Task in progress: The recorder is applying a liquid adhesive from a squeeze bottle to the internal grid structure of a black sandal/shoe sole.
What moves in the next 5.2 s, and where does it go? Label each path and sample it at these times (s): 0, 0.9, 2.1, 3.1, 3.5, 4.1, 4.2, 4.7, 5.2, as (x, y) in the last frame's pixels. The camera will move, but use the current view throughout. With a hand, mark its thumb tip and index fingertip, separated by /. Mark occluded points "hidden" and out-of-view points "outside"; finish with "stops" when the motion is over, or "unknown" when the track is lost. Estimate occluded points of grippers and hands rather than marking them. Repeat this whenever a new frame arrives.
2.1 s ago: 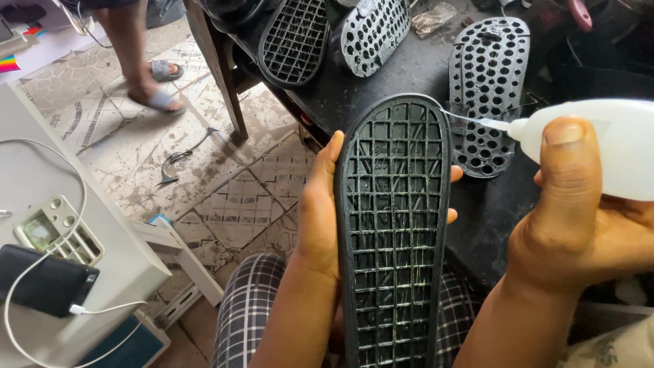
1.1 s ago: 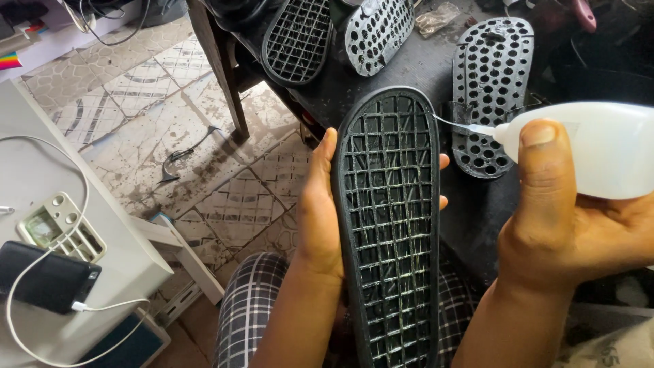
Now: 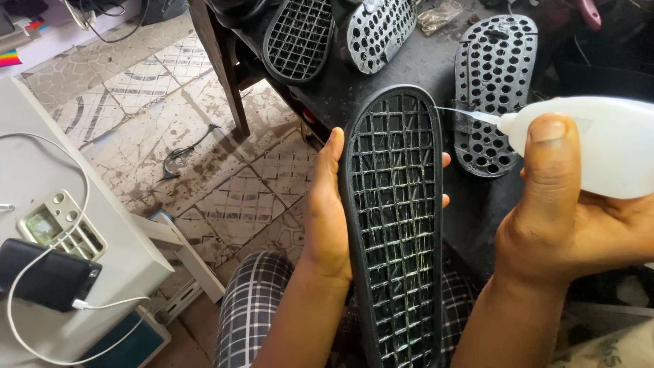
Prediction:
black sandal sole with grid pattern: (396, 227) (393, 222) (388, 218) (382, 214) (377, 212) (371, 209) (370, 209) (365, 206) (361, 203)
white squeeze bottle of glue: (590, 143) (578, 149) (564, 150) (554, 152) (546, 155) (535, 159) (533, 159) (525, 161) (519, 162)
left hand: (333, 133)/(421, 133) (326, 129)/(413, 127) (318, 130)/(401, 128) (309, 128)/(392, 121) (306, 126)/(387, 121) (295, 127)/(377, 117) (295, 126)/(378, 125) (286, 126)/(370, 119) (279, 125)/(363, 115)
right hand: (553, 134)/(542, 126) (540, 138)/(539, 129) (525, 142)/(531, 137) (514, 144)/(529, 138) (509, 145)/(518, 145) (502, 149)/(497, 149) (495, 143)/(496, 150) (487, 151)/(493, 153) (477, 145)/(484, 155)

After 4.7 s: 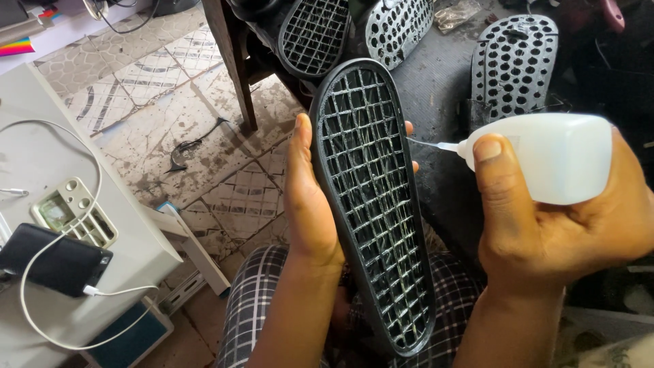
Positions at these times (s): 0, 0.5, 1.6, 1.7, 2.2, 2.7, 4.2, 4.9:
black sandal sole with grid pattern: (371, 201) (368, 198) (372, 197) (372, 197) (370, 196) (365, 194) (350, 188) (347, 184)
white squeeze bottle of glue: (538, 157) (531, 159) (545, 153) (545, 154) (539, 157) (535, 159) (521, 166) (523, 168)
left hand: (294, 118)/(378, 113) (286, 118)/(371, 108) (291, 118)/(377, 110) (291, 118)/(377, 112) (289, 118)/(377, 112) (282, 116)/(366, 107) (253, 119)/(340, 91) (247, 120)/(333, 93)
right hand: (498, 146)/(504, 149) (489, 140)/(495, 151) (509, 143)/(510, 144) (504, 136)/(508, 144) (502, 142)/(501, 149) (497, 142)/(498, 151) (477, 146)/(488, 151) (478, 152)/(486, 155)

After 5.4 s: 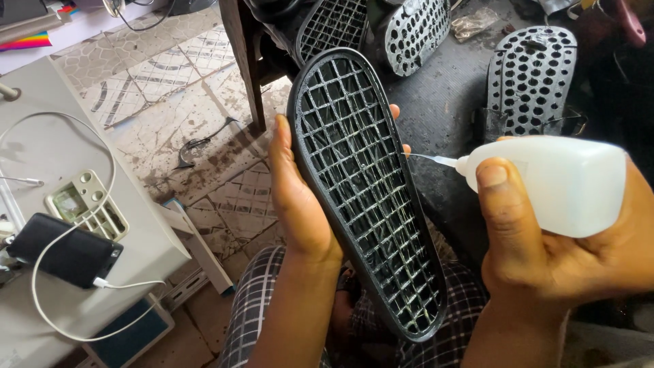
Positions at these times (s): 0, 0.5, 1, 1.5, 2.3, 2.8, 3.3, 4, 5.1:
black sandal sole with grid pattern: (365, 189) (364, 187) (359, 182) (352, 178) (348, 175) (356, 174) (353, 173) (347, 171) (348, 170)
white squeeze bottle of glue: (546, 182) (537, 185) (534, 186) (532, 187) (543, 191) (533, 179) (525, 180) (518, 181) (516, 175)
left hand: (273, 118)/(358, 99) (268, 119)/(355, 89) (262, 119)/(348, 93) (247, 122)/(330, 88) (241, 125)/(316, 88) (254, 126)/(328, 90) (248, 127)/(321, 89) (241, 131)/(309, 93) (240, 131)/(302, 86)
right hand: (502, 164)/(507, 166) (492, 164)/(496, 170) (488, 162)/(498, 170) (484, 165)/(495, 168) (490, 170)/(494, 177) (494, 166)/(495, 162) (481, 161)/(495, 164) (472, 161)/(485, 164) (479, 163)/(485, 158)

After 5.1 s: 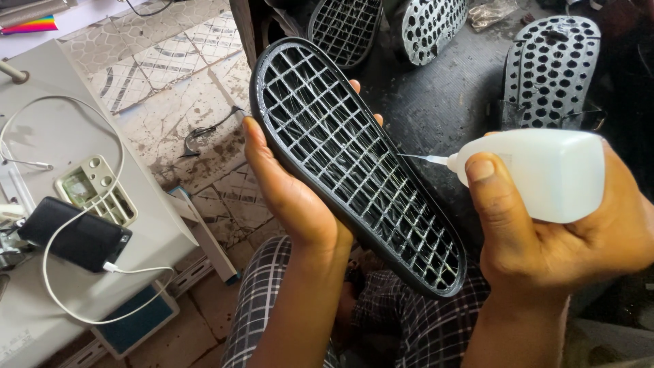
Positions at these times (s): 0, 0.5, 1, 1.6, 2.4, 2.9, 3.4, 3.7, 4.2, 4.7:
black sandal sole with grid pattern: (355, 165) (350, 163) (345, 162) (337, 164) (341, 161) (340, 159) (339, 159) (338, 159) (330, 158) (330, 158)
left hand: (244, 122)/(309, 76) (238, 123)/(308, 86) (230, 126)/(299, 87) (214, 134)/(272, 80) (222, 133)/(281, 81) (220, 132)/(280, 78) (220, 133)/(286, 86) (217, 133)/(282, 83) (206, 133)/(265, 78) (206, 134)/(264, 76)

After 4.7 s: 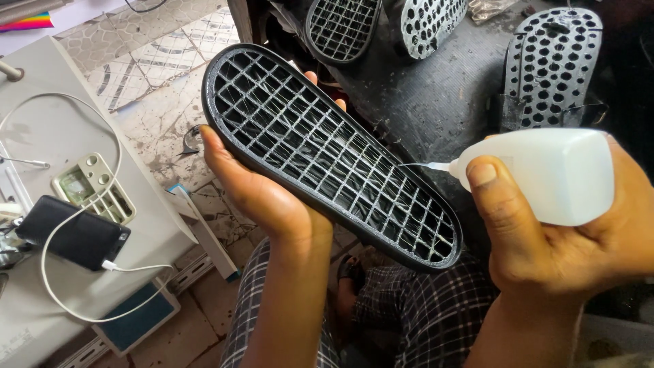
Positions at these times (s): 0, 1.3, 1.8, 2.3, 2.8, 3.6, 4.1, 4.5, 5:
black sandal sole with grid pattern: (328, 155) (316, 153) (309, 154) (305, 153) (302, 153) (298, 152) stops
left hand: (202, 132)/(260, 73) (190, 129)/(258, 91) (184, 134)/(235, 82) (179, 138)/(227, 85) (176, 138)/(225, 84) (172, 141)/(215, 83) (172, 140)/(215, 84) (173, 143)/(219, 96) (171, 142)/(213, 85)
right hand: (488, 157)/(497, 162) (489, 158)/(497, 164) (481, 159)/(495, 164) (478, 154)/(494, 164) (479, 158)/(497, 167) (484, 171)/(499, 171) (482, 166)/(497, 173) (478, 161)/(498, 176) (483, 168)/(502, 181)

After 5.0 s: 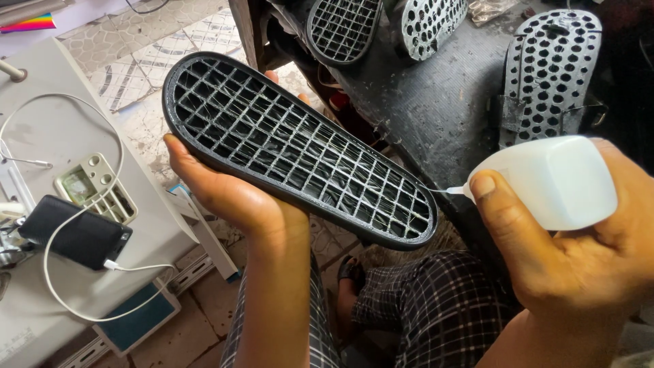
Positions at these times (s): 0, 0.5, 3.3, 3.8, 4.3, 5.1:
black sandal sole with grid pattern: (296, 149) (294, 148) (235, 145) (230, 144) (223, 144) (215, 143)
white squeeze bottle of glue: (544, 183) (547, 184) (588, 198) (579, 196) (558, 190) (548, 187)
left hand: (170, 141)/(213, 83) (170, 141)/(210, 82) (74, 194)/(109, 87) (69, 198)/(105, 86) (69, 202)/(107, 85) (56, 218)/(125, 92)
right hand: (486, 167)/(505, 179) (488, 174)/(509, 178) (542, 175)/(540, 173) unknown

